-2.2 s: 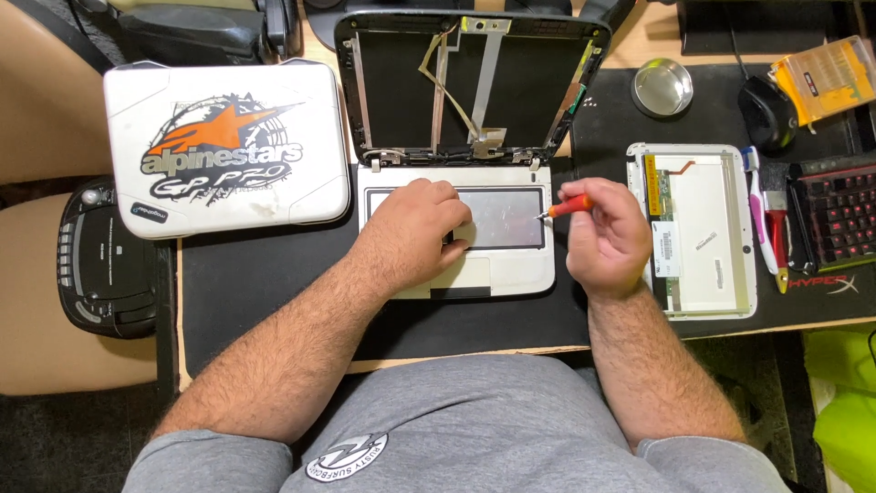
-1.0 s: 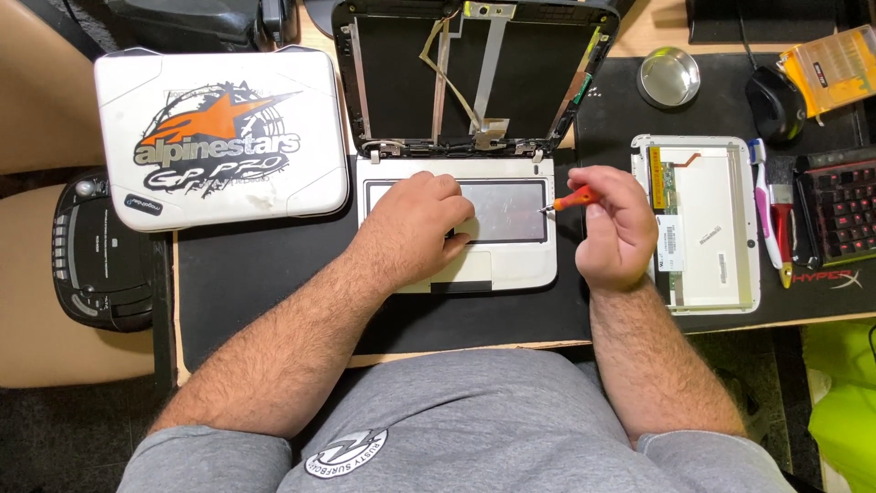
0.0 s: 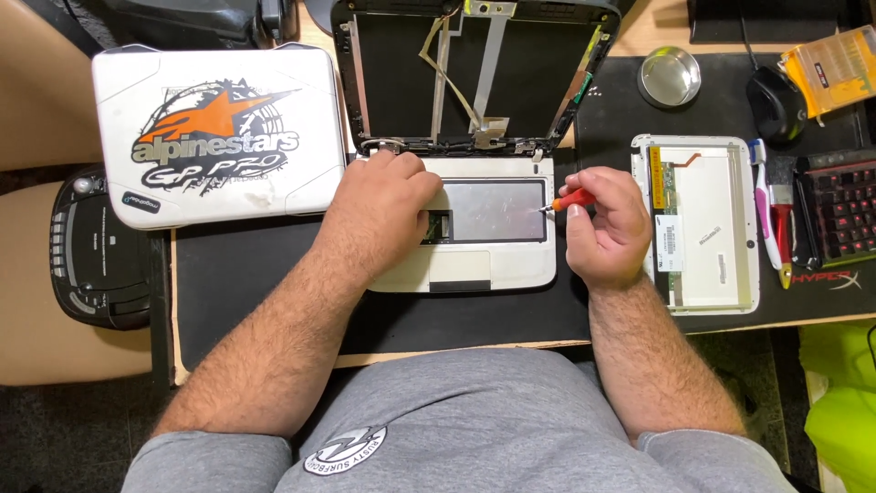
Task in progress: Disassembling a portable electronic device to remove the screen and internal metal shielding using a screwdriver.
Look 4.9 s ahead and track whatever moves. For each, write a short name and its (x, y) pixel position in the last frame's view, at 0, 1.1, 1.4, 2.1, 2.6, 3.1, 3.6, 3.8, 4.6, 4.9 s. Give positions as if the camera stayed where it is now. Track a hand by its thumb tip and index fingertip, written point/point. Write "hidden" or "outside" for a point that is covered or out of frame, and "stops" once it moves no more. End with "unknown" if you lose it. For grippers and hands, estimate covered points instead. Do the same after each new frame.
red and orange screwdriver: (569, 200) (576, 199) (576, 200) (583, 197) (593, 195) (593, 193) (594, 193) (592, 193) (584, 196) (584, 196)
left hand: (416, 208)/(427, 191) (437, 218)/(440, 197) (437, 217)/(440, 198) (440, 199)/(444, 202) (438, 214)/(446, 199) (440, 218)/(444, 204) (442, 214)/(446, 200) (440, 209)/(446, 196) (438, 213)/(455, 191) (438, 214)/(459, 189)
right hand: (574, 202)/(579, 177) (585, 202)/(589, 182) (586, 202)/(591, 182) (594, 198)/(597, 177) (602, 197)/(616, 182) (604, 193)/(620, 178) (603, 193)/(620, 177) (601, 193)/(616, 178) (591, 196)/(598, 181) (592, 197)/(600, 179)

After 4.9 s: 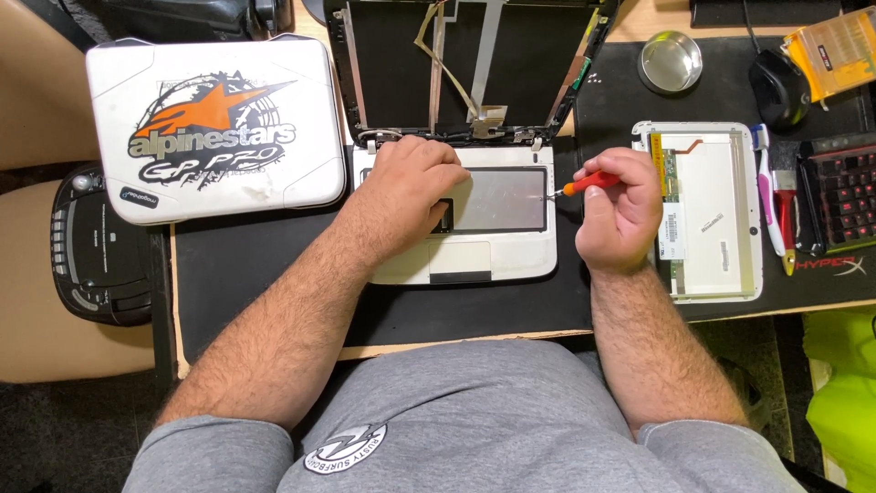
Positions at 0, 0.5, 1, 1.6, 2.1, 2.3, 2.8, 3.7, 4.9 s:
red and orange screwdriver: (584, 183) (596, 181) (614, 227) (592, 249) (598, 254) (612, 268) (697, 308) (775, 310) (767, 280)
black-edged metal shielding plate: (463, 201) (459, 199) (476, 217) (481, 230) (484, 231) (498, 239) (572, 244) (738, 208) (727, 206)
left hand: (437, 205)/(458, 179) (434, 204)/(450, 178) (450, 215)/(466, 198) (455, 228)/(472, 209) (463, 283)/(480, 214) (459, 276)/(491, 214) (481, 276)/(509, 183) (482, 249)/(504, 189) (401, 184)/(414, 151)
right hand: (592, 184)/(600, 166) (605, 184)/(621, 166) (549, 261)/(594, 160) (549, 286)/(568, 193) (551, 283)/(576, 199) (560, 296)/(589, 215) (626, 319)/(677, 253) (716, 279)/(813, 271) (747, 284)/(768, 271)

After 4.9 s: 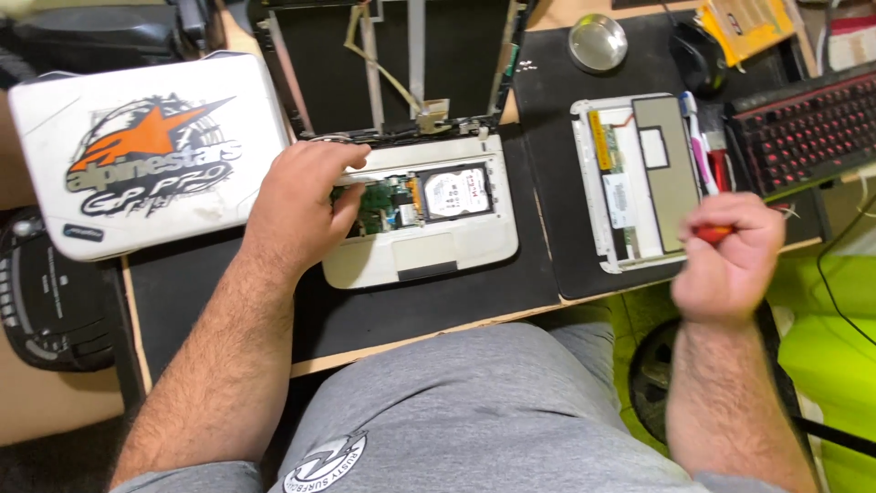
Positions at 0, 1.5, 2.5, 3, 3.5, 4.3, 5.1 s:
red and orange screwdriver: (709, 233) (428, 149) (427, 151) (423, 152) (420, 163) (415, 164) (417, 147)
left hand: (358, 188)/(366, 154) (379, 198)/(376, 177) (383, 199)/(379, 178) (383, 200)/(379, 179) (386, 204)/(383, 181) (392, 204)/(387, 181) (418, 163)/(415, 152)
right hand: (693, 240)/(708, 225) (420, 153)/(421, 129) (422, 155)/(420, 130) (417, 158)/(412, 132) (416, 162)/(410, 143) (401, 155)/(402, 138) (418, 145)/(398, 127)

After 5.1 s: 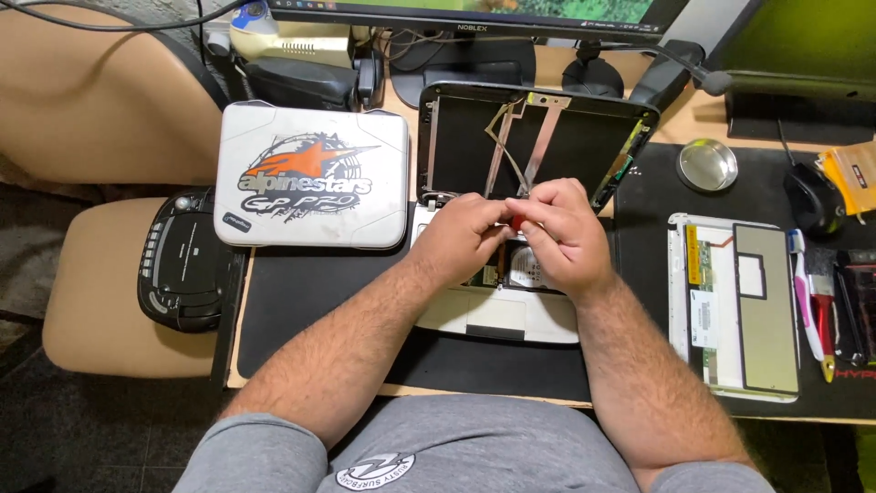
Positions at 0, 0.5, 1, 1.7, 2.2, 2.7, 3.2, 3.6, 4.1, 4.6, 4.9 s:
right hand: (521, 220)/(508, 201) (511, 220)/(508, 208) (510, 230)/(509, 209) (505, 233)/(509, 222) (513, 229)/(507, 209) (518, 227)/(508, 206) (523, 223)/(509, 208) (518, 222)/(512, 205) (515, 224)/(511, 207) (516, 226)/(511, 206) (509, 236)/(505, 214)

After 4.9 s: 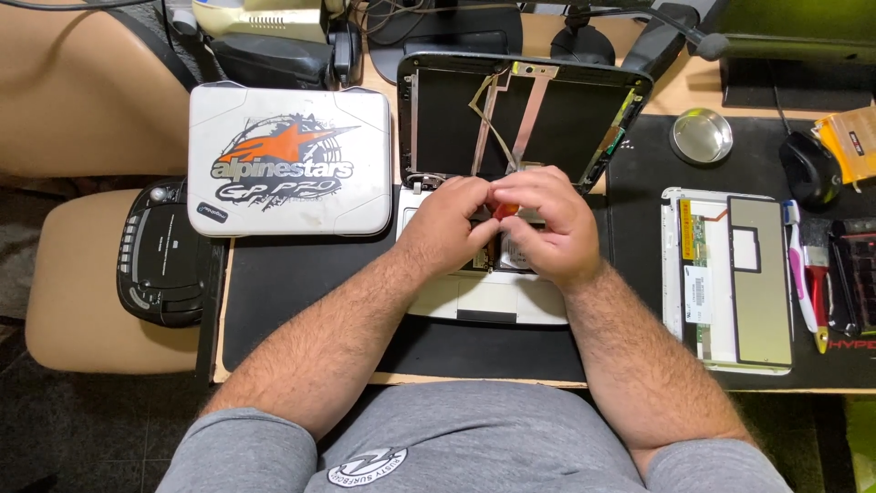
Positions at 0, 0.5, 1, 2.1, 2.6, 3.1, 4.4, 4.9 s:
red and orange screwdriver: (505, 210) (507, 209) (507, 207) (517, 200) (525, 198) (544, 218) (657, 154) (645, 167)
left hand: (500, 222)/(495, 215) (501, 224)/(499, 215) (502, 217)/(509, 195) (474, 213)/(484, 205) (493, 221)/(491, 212) (504, 218)/(504, 224) (491, 242)/(486, 245) (485, 241)/(483, 239)
right hand: (498, 218)/(494, 194) (490, 219)/(493, 190) (511, 205)/(496, 191) (523, 200)/(513, 177) (535, 201)/(534, 177) (517, 222)/(521, 206) (647, 161)/(646, 164) (639, 179)/(639, 179)

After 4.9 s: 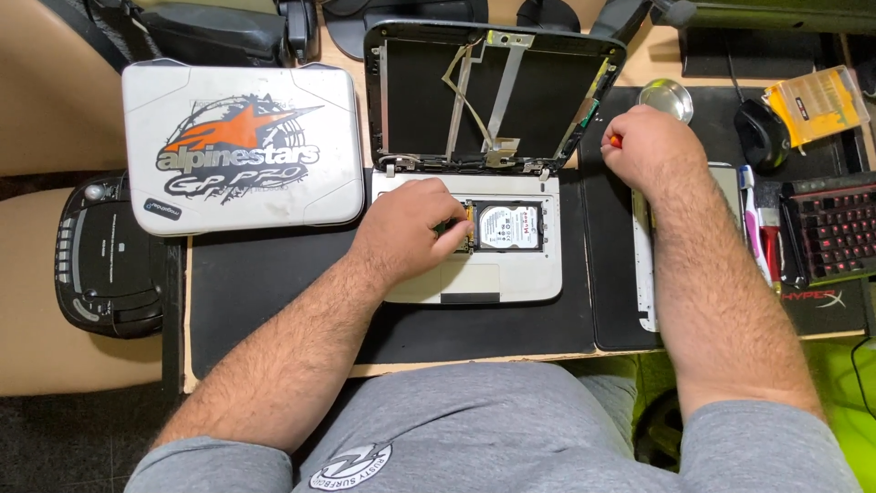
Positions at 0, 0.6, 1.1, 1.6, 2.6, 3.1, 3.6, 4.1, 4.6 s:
red and orange screwdriver: (615, 140) (624, 142) (587, 220) (584, 204) (581, 199) (570, 209) (574, 206) stops
left hand: (466, 223)/(464, 220) (467, 226)/(459, 227) (453, 215)/(464, 204) (444, 217)/(461, 195) (454, 220)/(461, 204) stops
right hand: (610, 152)/(609, 152) (617, 154)/(613, 145) (570, 228)/(594, 189) (585, 195)/(592, 176) (590, 194)/(593, 172) (588, 202)/(572, 201) (569, 202)/(582, 192) (582, 193)/(587, 183) (590, 197)/(580, 186)

